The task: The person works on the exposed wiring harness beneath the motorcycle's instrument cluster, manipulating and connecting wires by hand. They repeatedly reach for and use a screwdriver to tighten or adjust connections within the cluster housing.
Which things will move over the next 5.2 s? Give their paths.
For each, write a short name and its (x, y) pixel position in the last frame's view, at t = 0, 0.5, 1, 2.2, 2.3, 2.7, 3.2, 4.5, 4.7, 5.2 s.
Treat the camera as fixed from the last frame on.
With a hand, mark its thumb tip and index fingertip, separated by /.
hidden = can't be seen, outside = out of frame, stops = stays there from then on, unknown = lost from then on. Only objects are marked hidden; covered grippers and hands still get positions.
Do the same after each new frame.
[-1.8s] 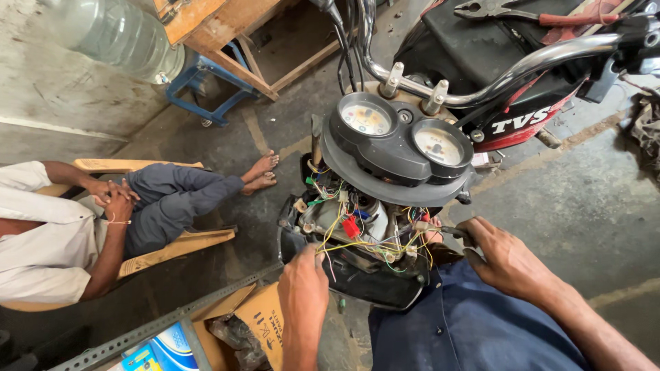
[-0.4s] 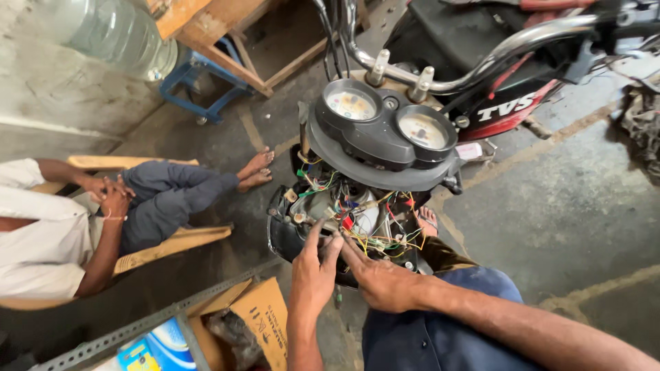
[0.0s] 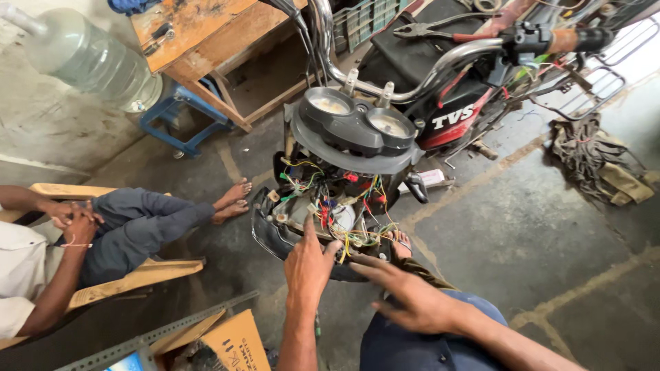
red-handled pliers: (438, 33) (438, 33) (438, 33) (428, 38) (425, 44) (542, 65) (424, 234) (354, 237) (372, 228) (402, 212)
left hand: (338, 243)/(307, 214) (319, 266)/(304, 252) (367, 260)/(357, 260) (401, 206)/(382, 189) (398, 205)/(382, 189) (432, 218)/(407, 194) (421, 274)/(410, 252) (363, 278)/(365, 269) (377, 267)/(381, 261) (403, 241)/(409, 236)
right hand: (380, 309)/(358, 266) (546, 332)/(545, 331) (585, 266)/(586, 267) (426, 60)/(417, 38) (428, 56)/(425, 36) (521, 89)/(523, 76) (430, 237)/(426, 226) (403, 184)/(393, 183) (426, 180)/(404, 173) (489, 200)/(469, 194)

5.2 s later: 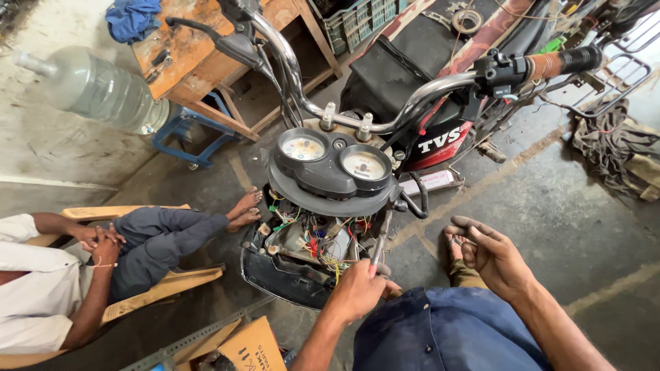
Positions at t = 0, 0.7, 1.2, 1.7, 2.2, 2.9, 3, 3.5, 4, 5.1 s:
red-handled pliers: (378, 247) (359, 241) (364, 231) (360, 232) (344, 260) (347, 263) (346, 260) (346, 262) (366, 238) (457, 33)
left hand: (379, 276)/(388, 269) (370, 259)/(367, 254) (365, 249)/(364, 241) (372, 242)/(338, 225) (361, 240)/(362, 249) (366, 237)/(360, 249) (362, 234)/(354, 250) (363, 236)/(354, 252) (371, 252)/(365, 261) (378, 202)/(373, 199)
right hand: (474, 230)/(456, 221) (461, 233)/(444, 224) (448, 236)/(432, 229) (404, 226)/(414, 193) (393, 216)/(407, 206) (395, 216)/(409, 208) (395, 215)/(409, 209) (395, 217)/(408, 209) (392, 246)/(391, 234) (458, 55)/(472, 28)

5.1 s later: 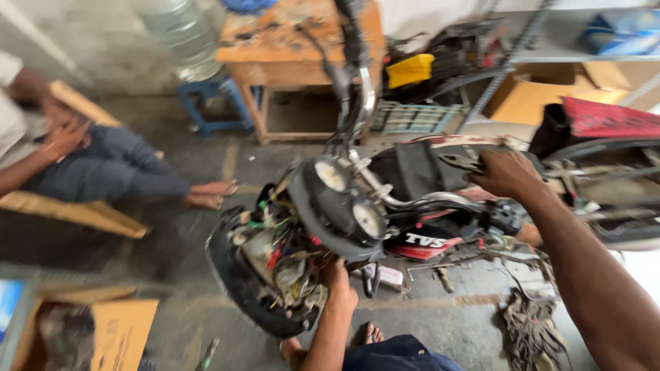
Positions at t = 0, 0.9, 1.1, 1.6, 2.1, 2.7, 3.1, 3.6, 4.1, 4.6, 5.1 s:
red-handled pliers: (474, 165) (465, 170) (465, 170) (465, 170) (465, 170) (465, 170) (465, 170) (465, 170) (465, 170) (449, 163) (402, 238)
left hand: (343, 253)/(338, 248) (342, 243)/(332, 248) (344, 244)/(338, 251) (340, 247)/(341, 242) (344, 245)/(343, 240) (341, 240)/(331, 242) (343, 252)/(339, 243) (346, 245)/(340, 243) (341, 249)/(336, 246) (335, 253)/(336, 254) (345, 268)/(338, 253)
right hand: (468, 179)/(485, 169) (360, 271)/(362, 262) (357, 266)/(352, 265) (354, 261)/(354, 270) (356, 261)/(356, 268) (358, 268)/(360, 272) (359, 267)/(356, 273) (359, 268)/(360, 279) (403, 318)/(405, 305) (446, 170)/(443, 155) unknown

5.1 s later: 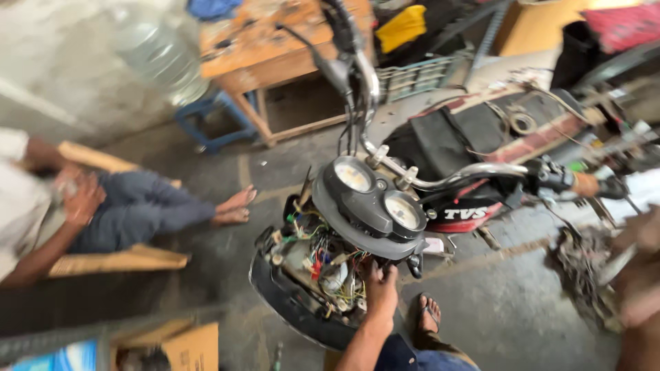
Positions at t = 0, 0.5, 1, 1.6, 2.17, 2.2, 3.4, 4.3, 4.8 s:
red-handled pliers: (445, 228) (411, 332) (383, 311) (393, 300) (389, 303) (389, 304) (376, 295) (521, 313) (504, 139)
left hand: (392, 269)/(381, 255) (383, 289)/(373, 264) (373, 266)/(381, 266) (369, 252)/(376, 256) (372, 259)/(380, 259) (372, 259)/(381, 259) (377, 261)/(384, 263) (392, 265)/(393, 264) (387, 265)/(387, 266)

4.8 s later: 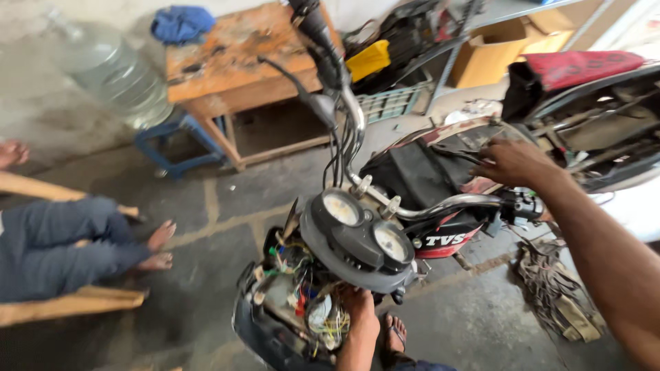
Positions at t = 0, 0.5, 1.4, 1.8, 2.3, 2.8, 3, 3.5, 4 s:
left hand: (366, 279)/(365, 280) (365, 276)/(358, 271) (367, 270)/(356, 267) (371, 277)/(368, 269) (372, 285)/(359, 275) (367, 284)/(362, 281) (366, 285)/(359, 278) (373, 284)/(363, 272) (374, 273)/(373, 271)
right hand: (471, 173)/(483, 164) (425, 290)/(429, 292) (395, 291)/(399, 291) stops

